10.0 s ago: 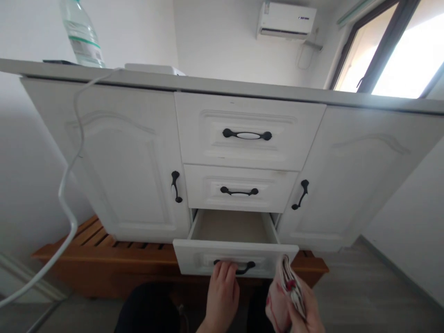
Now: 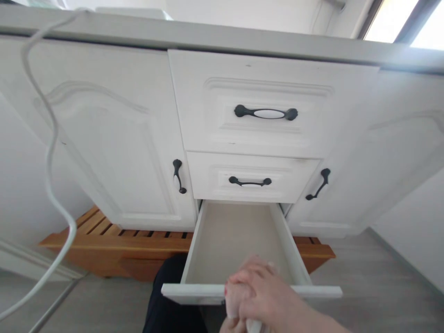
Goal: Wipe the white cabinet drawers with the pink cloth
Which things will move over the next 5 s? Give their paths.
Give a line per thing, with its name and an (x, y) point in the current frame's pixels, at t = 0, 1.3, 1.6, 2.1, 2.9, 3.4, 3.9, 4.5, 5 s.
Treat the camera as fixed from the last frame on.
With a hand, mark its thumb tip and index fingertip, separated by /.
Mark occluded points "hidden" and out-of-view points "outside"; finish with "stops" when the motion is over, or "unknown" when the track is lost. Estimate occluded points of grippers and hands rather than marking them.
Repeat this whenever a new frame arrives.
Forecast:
pink cloth: (243, 294) (216, 260) (213, 224) (207, 210) (279, 216) (212, 203) (209, 220) (255, 221) (258, 241)
white drawer with black handle: (246, 277) (262, 260) (249, 234) (243, 218) stops
left hand: (266, 319)/(267, 309) (261, 306)/(260, 290) (237, 330)/(239, 319) outside/(234, 326) (234, 330)/(239, 325) (235, 332)/(240, 326) (231, 328)/(236, 323) (229, 328)/(234, 324) (233, 329)/(237, 324)
right hand: (247, 313)/(232, 304) (204, 286)/(191, 268) (206, 234)/(192, 224) (200, 222)/(189, 218) (283, 222)/(274, 216) (205, 211)/(196, 204) (199, 231)/(195, 233) (258, 226)/(245, 216) (273, 243)/(252, 231)

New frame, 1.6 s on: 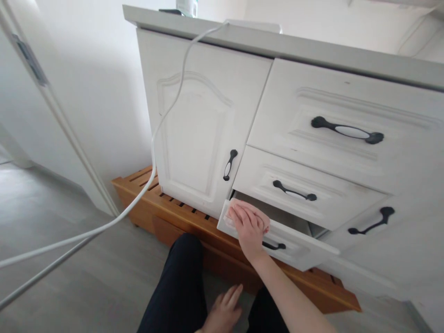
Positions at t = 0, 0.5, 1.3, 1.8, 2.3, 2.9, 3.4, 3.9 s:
pink cloth: (247, 216) (239, 202) (308, 236) (248, 197) (236, 212) (281, 230) (279, 250) (235, 211)
white drawer with black handle: (275, 240) (269, 223) stops
left hand: (235, 321)/(238, 313) (224, 323)/(230, 318) (229, 321)/(233, 319) (230, 323)/(235, 320) (227, 317)/(232, 316) stops
right hand: (237, 221)/(231, 208) (231, 210)/(222, 203) (311, 243)/(303, 234) (240, 202)/(235, 192) (226, 218)/(222, 218) (284, 236)/(273, 221) (295, 259)/(275, 239) (230, 215)/(222, 205)

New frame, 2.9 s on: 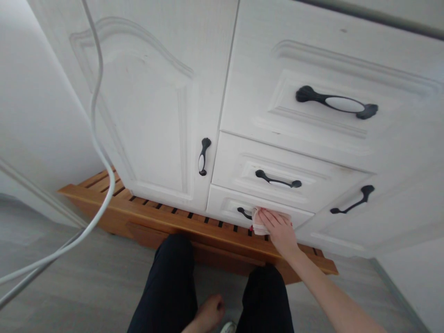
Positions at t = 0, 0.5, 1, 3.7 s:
pink cloth: (267, 220) (266, 240) (218, 208) hidden
left hand: (218, 311)/(223, 309) (221, 313)/(226, 309) (220, 310)/(225, 307) (272, 197)/(284, 181)
right hand: (270, 226)/(258, 213) (282, 246)/(262, 230) (213, 213)/(203, 204) unknown

